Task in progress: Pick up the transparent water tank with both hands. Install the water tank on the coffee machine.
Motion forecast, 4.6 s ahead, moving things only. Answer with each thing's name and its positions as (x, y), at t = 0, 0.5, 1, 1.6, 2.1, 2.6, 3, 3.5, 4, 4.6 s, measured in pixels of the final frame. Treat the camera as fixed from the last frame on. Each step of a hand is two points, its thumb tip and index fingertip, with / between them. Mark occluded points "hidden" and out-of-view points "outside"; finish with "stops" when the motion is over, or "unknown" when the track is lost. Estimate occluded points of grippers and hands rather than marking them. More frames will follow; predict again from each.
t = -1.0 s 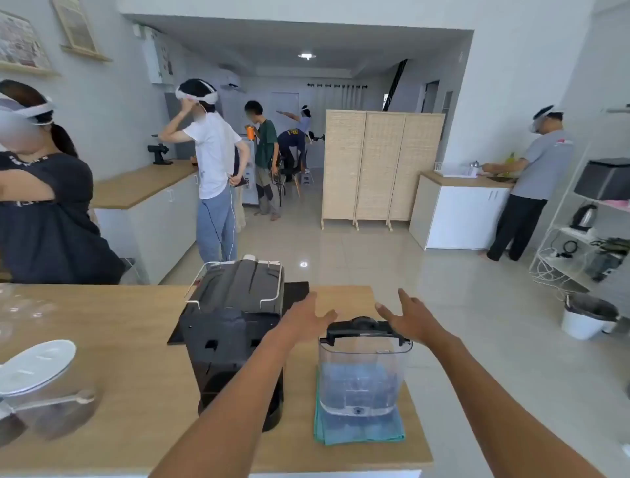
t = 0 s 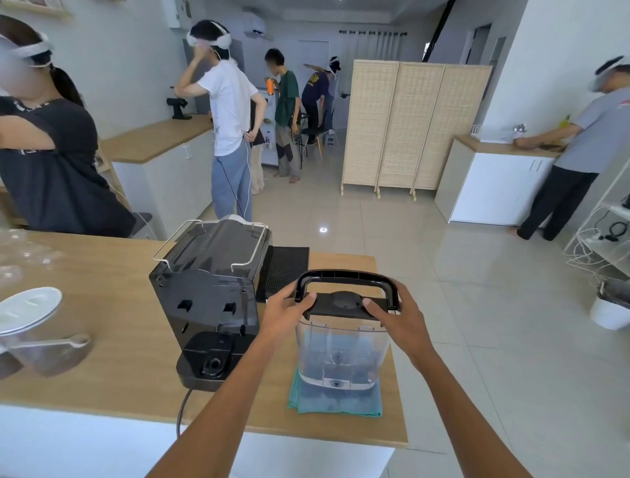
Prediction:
transparent water tank with black lid: (342, 341) (343, 342) (344, 342) (345, 343) (344, 342) (340, 337) (299, 327) (204, 325) (169, 320) (170, 320)
left hand: (315, 298)/(312, 280) (319, 296)/(308, 276) (305, 278)/(311, 275) (330, 313)/(312, 281) (330, 335)/(301, 285) (327, 337)/(294, 282) (280, 331)/(246, 271) (195, 322)/(161, 264) (164, 314)/(138, 265) (166, 316)/(138, 270)
right hand: (366, 300)/(381, 280) (371, 289)/(385, 270) (373, 284)/(387, 268) (365, 321)/(393, 285) (359, 335)/(390, 288) (355, 334)/(386, 284) (321, 327)/(363, 272) (233, 325)/(292, 273) (196, 315)/(246, 266) (195, 317)/(249, 273)

